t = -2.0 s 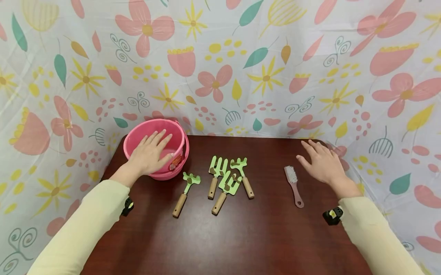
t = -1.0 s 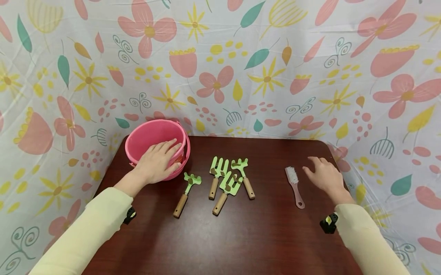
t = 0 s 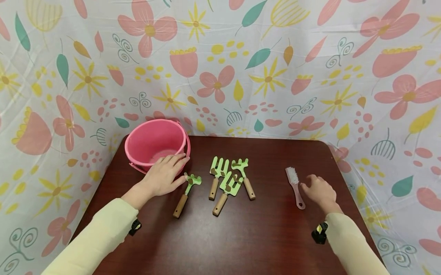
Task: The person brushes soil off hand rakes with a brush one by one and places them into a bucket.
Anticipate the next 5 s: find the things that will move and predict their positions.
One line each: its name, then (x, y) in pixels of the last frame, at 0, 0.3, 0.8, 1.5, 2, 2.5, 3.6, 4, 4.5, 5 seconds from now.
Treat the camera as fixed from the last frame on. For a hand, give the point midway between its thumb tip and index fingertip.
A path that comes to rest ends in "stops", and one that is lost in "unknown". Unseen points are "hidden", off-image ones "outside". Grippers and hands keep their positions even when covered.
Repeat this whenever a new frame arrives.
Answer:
left hand: (195, 167) (196, 171) (196, 177) (197, 187) (192, 192) (191, 196) (192, 199) stops
right hand: (311, 182) (310, 186) (307, 189) (307, 193) (307, 194) (307, 196) (307, 193) (304, 192) (300, 192) (298, 192)

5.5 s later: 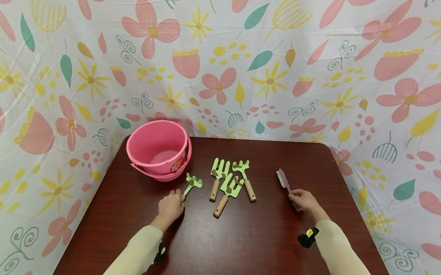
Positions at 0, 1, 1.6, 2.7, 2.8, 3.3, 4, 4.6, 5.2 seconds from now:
pink scrub brush: (288, 186) (284, 179) (279, 178) (274, 175) (273, 175) (270, 175) (259, 170) (246, 172) (238, 179)
green hand rake with wooden handle: (184, 194) (183, 194) (182, 194) (185, 190) (187, 189) (195, 188) (206, 184) (211, 184) (215, 186)
left hand: (188, 201) (186, 201) (185, 200) (185, 196) (188, 195) (196, 194) (206, 190) (213, 191) (216, 193)
right hand: (297, 195) (295, 187) (290, 184) (284, 181) (283, 181) (280, 180) (270, 176) (258, 177) (249, 184)

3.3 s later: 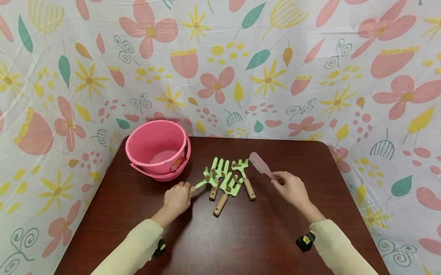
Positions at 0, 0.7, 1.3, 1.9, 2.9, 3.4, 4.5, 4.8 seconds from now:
pink scrub brush: (269, 173) (258, 169) (245, 170) (237, 178) (235, 180) (235, 180) (239, 184) (241, 185)
green hand rake with wooden handle: (195, 187) (205, 183) (211, 183) (215, 185) (214, 184) stops
left hand: (196, 194) (206, 189) (212, 190) (216, 192) (218, 192) (218, 190) stops
right hand: (279, 178) (269, 174) (257, 175) (248, 182) (247, 185) (247, 186) (250, 190) (253, 192)

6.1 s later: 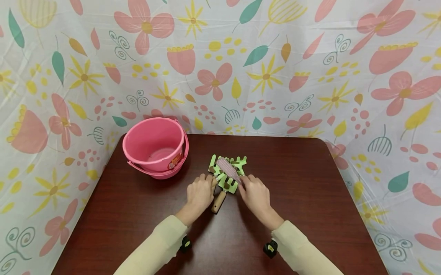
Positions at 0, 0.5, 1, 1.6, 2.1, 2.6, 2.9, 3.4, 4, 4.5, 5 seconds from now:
pink scrub brush: (236, 176) (235, 177) (237, 180) (241, 185) (240, 180) (238, 177) (239, 178) (240, 181) (244, 186) (247, 188) (249, 191)
right hand: (247, 181) (246, 183) (248, 186) (252, 191) (250, 185) (249, 182) (249, 183) (251, 187) (256, 193) (259, 195) (262, 197)

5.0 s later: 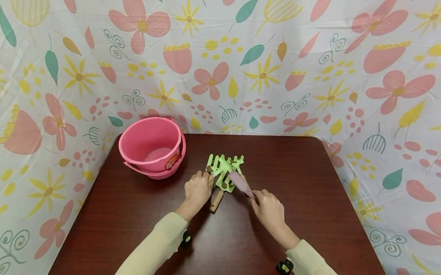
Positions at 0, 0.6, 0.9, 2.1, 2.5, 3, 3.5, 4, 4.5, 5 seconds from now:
pink scrub brush: (247, 189) (254, 186) (255, 184) (252, 176) (246, 171) (238, 169) (238, 169) (240, 170) (248, 171) (255, 172)
green hand rake with wooden handle: (212, 176) (210, 177) (211, 177) (217, 178) (221, 178) (223, 178) (224, 178) (224, 179) (221, 179) (221, 181)
left hand: (214, 182) (213, 182) (213, 183) (223, 182) (229, 185) (231, 185) (232, 185) (233, 185) (231, 186) (229, 187)
right hand: (259, 196) (265, 192) (267, 190) (264, 182) (258, 177) (249, 175) (249, 174) (251, 176) (259, 176) (266, 177)

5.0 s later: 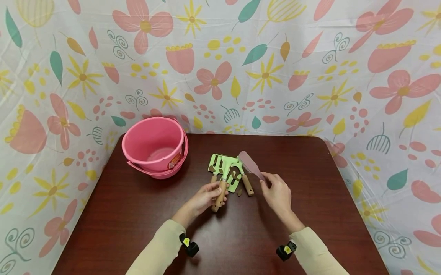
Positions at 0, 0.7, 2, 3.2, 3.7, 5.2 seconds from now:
pink scrub brush: (257, 172) (255, 170) (252, 177) (253, 179) (254, 180) (254, 182)
green hand rake with wooden handle: (223, 181) (222, 184) (223, 195) (226, 198) stops
left hand: (232, 187) (229, 191) (228, 201) (231, 205) stops
right hand: (268, 177) (266, 175) (266, 183) (265, 184) (266, 185) (266, 189)

